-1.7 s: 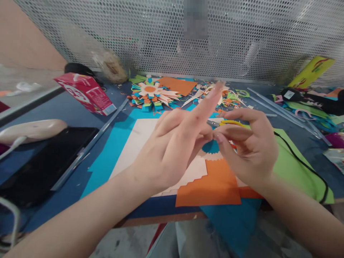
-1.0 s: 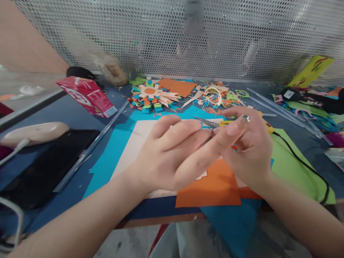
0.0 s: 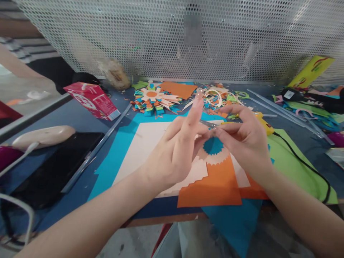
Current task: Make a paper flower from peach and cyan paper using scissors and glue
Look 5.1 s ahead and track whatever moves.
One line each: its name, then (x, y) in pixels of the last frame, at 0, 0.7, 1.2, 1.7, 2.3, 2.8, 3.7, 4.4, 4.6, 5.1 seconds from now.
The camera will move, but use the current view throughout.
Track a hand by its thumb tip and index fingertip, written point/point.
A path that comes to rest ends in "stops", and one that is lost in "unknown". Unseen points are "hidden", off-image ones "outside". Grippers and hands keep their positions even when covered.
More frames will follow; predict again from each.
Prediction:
serrated peach paper flower with cyan center: (213, 145) (210, 144) (209, 143) (215, 123) (227, 111) (200, 115) (200, 119) (203, 127) (202, 127) (206, 131)
left hand: (205, 137)/(220, 128) (204, 139)/(226, 106) (203, 140)/(232, 112) (191, 120)/(199, 115) (204, 133)/(203, 131) (204, 123)/(195, 122) (193, 121)/(193, 125) (193, 121)/(207, 110) (194, 121)/(207, 111) (197, 120)/(214, 105)
right hand: (214, 127)/(220, 112) (214, 131)/(215, 116) (208, 135)/(214, 116) (219, 115)/(220, 110) (233, 104)/(232, 102) (207, 119)/(209, 108) (200, 121)/(202, 119) (202, 123)/(203, 124) (201, 125)/(202, 125) (201, 124)/(205, 126)

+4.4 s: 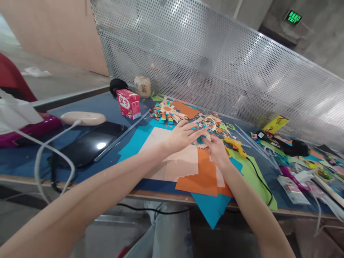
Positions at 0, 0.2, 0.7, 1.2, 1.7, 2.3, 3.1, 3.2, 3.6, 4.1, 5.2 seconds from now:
left hand: (196, 135)/(206, 131) (197, 135)/(205, 131) (199, 135)/(211, 129) (198, 134)/(207, 119) (199, 135)/(206, 122) (200, 134)/(208, 122) (199, 137)/(210, 125) (199, 137)/(210, 125) (196, 138)/(210, 123) (198, 137)/(210, 122) (198, 137)/(208, 120)
right hand: (202, 138)/(201, 139) (201, 139)/(201, 140) (201, 138)/(202, 141) (200, 138)/(201, 141) (204, 136)/(203, 135) (201, 139)/(202, 132) (200, 139)/(203, 131) (200, 139)/(203, 131) (200, 140)/(203, 132) (200, 141)/(202, 132) (201, 141)/(203, 129)

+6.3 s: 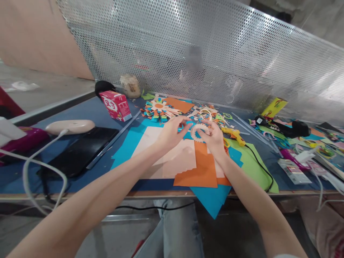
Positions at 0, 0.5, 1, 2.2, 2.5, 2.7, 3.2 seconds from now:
serrated peach paper flower with cyan center: (199, 133) (199, 135) (197, 143) (196, 142) (197, 140) (197, 138) (199, 137)
left hand: (190, 125)/(191, 122) (195, 129)/(192, 133) (192, 133)/(191, 141) (192, 133)/(191, 140) (193, 133)/(193, 136) (194, 135)/(196, 126) (196, 142)/(202, 117)
right hand: (198, 130)/(201, 122) (199, 130)/(201, 132) (202, 138)/(201, 142) (202, 137)/(199, 135) (203, 138)/(208, 137) (201, 137)/(202, 136) (206, 134)/(204, 138)

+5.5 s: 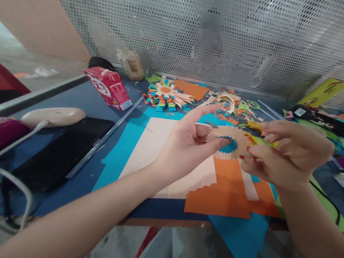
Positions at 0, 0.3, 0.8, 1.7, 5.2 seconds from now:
serrated peach paper flower with cyan center: (227, 144) (225, 140) (223, 141) (213, 122) (235, 157)
left hand: (230, 140)/(223, 107) (228, 136)/(220, 107) (229, 140)/(226, 111) (221, 119)/(212, 101) (225, 145)/(251, 136)

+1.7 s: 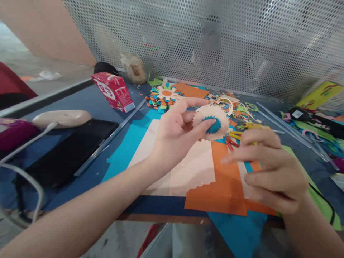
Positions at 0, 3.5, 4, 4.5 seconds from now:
serrated peach paper flower with cyan center: (211, 124) (231, 156) (227, 151) (226, 154)
left hand: (219, 121)/(210, 104) (221, 144)/(244, 136) (221, 159)/(256, 163) unknown
right hand: (248, 187)/(257, 189) (234, 147)/(232, 148) (231, 148)/(231, 158) (231, 149)/(231, 158)

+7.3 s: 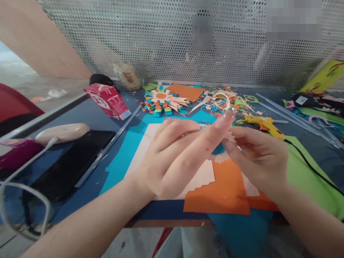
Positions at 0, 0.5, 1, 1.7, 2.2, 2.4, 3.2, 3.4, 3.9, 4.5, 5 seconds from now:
serrated peach paper flower with cyan center: (219, 148) (216, 146) (220, 154) (213, 146) (216, 140) (215, 149) (218, 148) (218, 148) (216, 147) (217, 149) (224, 155)
left hand: (209, 148)/(247, 119) (212, 156)/(242, 153) (210, 151)/(232, 146) (217, 153)/(252, 161) (211, 143)/(244, 145) (211, 141)/(235, 130) (207, 139)/(231, 94) (211, 137)/(226, 90) (210, 137)/(227, 83) (207, 142)/(244, 128) (214, 150)/(243, 134)
right hand: (226, 145)/(217, 141) (224, 142)/(216, 151) (225, 141)/(215, 151) (220, 143)/(217, 150) (219, 142)/(214, 149) (218, 142)/(211, 146) (219, 142)/(221, 150) (220, 143)/(223, 151) (222, 142)/(223, 150) (221, 140)/(214, 145) (220, 136)/(219, 147)

